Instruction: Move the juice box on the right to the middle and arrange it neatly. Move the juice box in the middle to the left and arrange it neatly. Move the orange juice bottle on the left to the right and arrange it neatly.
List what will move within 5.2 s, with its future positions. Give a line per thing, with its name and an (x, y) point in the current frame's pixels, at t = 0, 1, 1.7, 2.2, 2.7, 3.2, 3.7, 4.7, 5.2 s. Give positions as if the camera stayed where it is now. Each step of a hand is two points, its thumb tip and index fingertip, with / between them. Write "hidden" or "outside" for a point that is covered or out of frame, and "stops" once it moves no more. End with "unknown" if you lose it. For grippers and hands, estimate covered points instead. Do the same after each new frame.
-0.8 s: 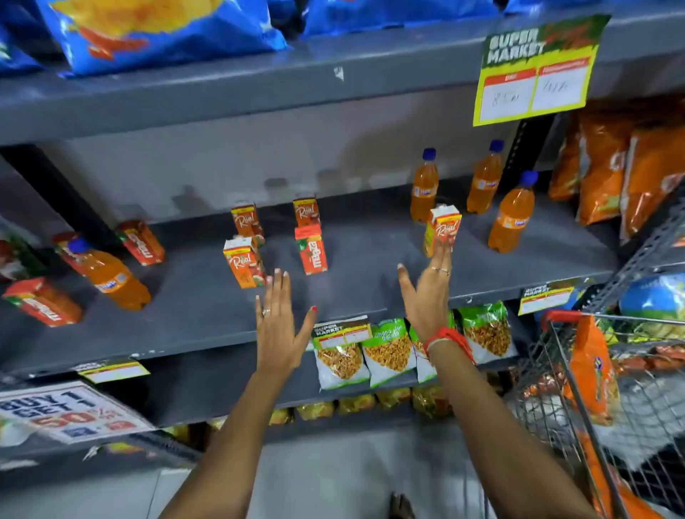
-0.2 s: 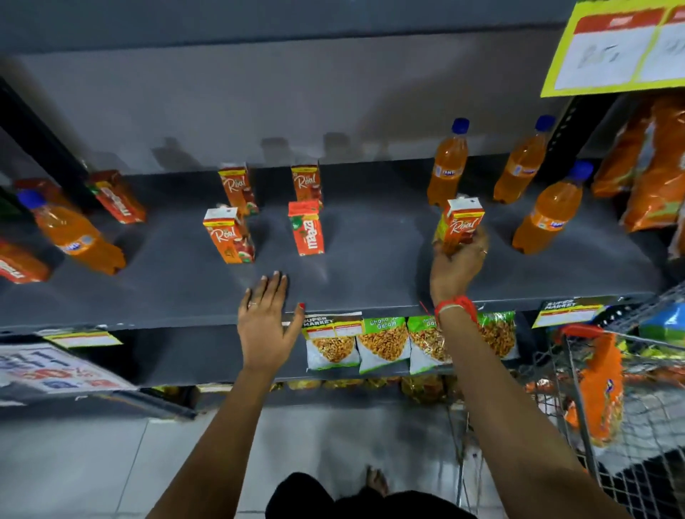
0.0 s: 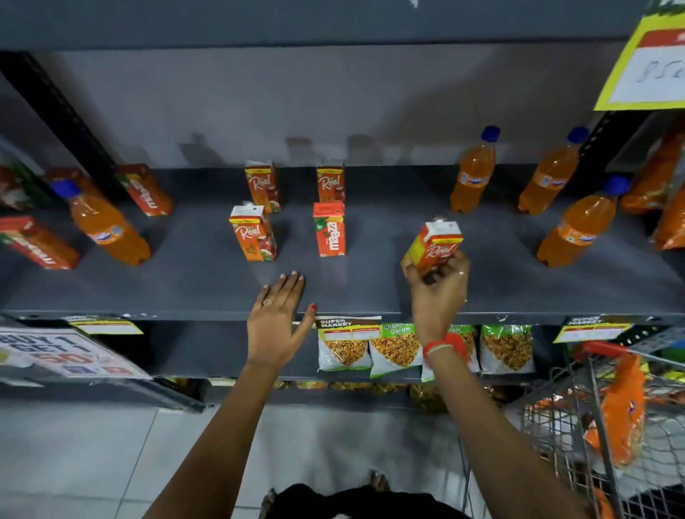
Real juice carton: (433, 247) (303, 249) stops
red Maaza juice carton: (330, 229) (335, 226) (411, 223) (454, 236) (288, 275) (191, 231) (174, 224) stops
orange drink bottle with blue cap: (105, 227) (105, 227) (105, 227) (105, 227) (105, 227) (105, 227) (105, 227) (283, 268) (470, 228)
left hand: (312, 303)/(300, 281) (250, 297)/(237, 277) (300, 302)/(286, 279) (305, 301)/(290, 280) (195, 303)/(182, 280) (104, 303)/(93, 277) (109, 302)/(98, 280) (234, 303)/(222, 276) (276, 301)/(260, 279)
right hand: (405, 263)/(442, 247) (329, 246)/(351, 218) (405, 238)/(423, 218) (449, 250)/(465, 231) (280, 294)/(295, 266) (173, 249)/(189, 226) (140, 239)/(148, 211) (252, 277)/(288, 252) (445, 231)/(486, 215)

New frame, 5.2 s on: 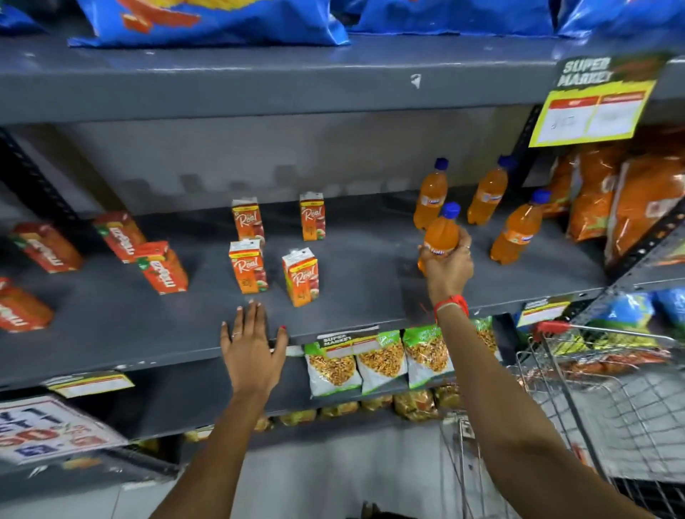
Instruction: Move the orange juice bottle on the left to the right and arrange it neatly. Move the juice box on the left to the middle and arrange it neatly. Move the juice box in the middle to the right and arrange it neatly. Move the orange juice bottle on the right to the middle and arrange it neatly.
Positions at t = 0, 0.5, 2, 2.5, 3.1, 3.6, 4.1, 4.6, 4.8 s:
Real juice carton: (301, 276) (301, 276) (301, 276) (301, 276) (301, 276) (312, 268) (324, 256) stops
red Maaza juice carton: (163, 268) (163, 268) (116, 288) (116, 286) (109, 288) stops
orange drink bottle with blue cap: (440, 240) (460, 227) hidden hidden (457, 233) stops
left hand: (282, 326)/(259, 310) (284, 326)/(260, 308) (72, 341)/(60, 315) (102, 326)/(108, 297) (124, 330)/(125, 308) (304, 285)/(302, 269) (308, 264)/(324, 260) (333, 271)/(338, 255) (405, 250)/(408, 235)
right hand: (422, 244)/(451, 228) (437, 236)/(478, 219) (114, 304)/(123, 280) (127, 309)/(127, 278) (253, 326)/(247, 301) (321, 282)/(316, 262) (336, 274)/(335, 249) (411, 282)/(417, 254) (449, 262)/(473, 246)

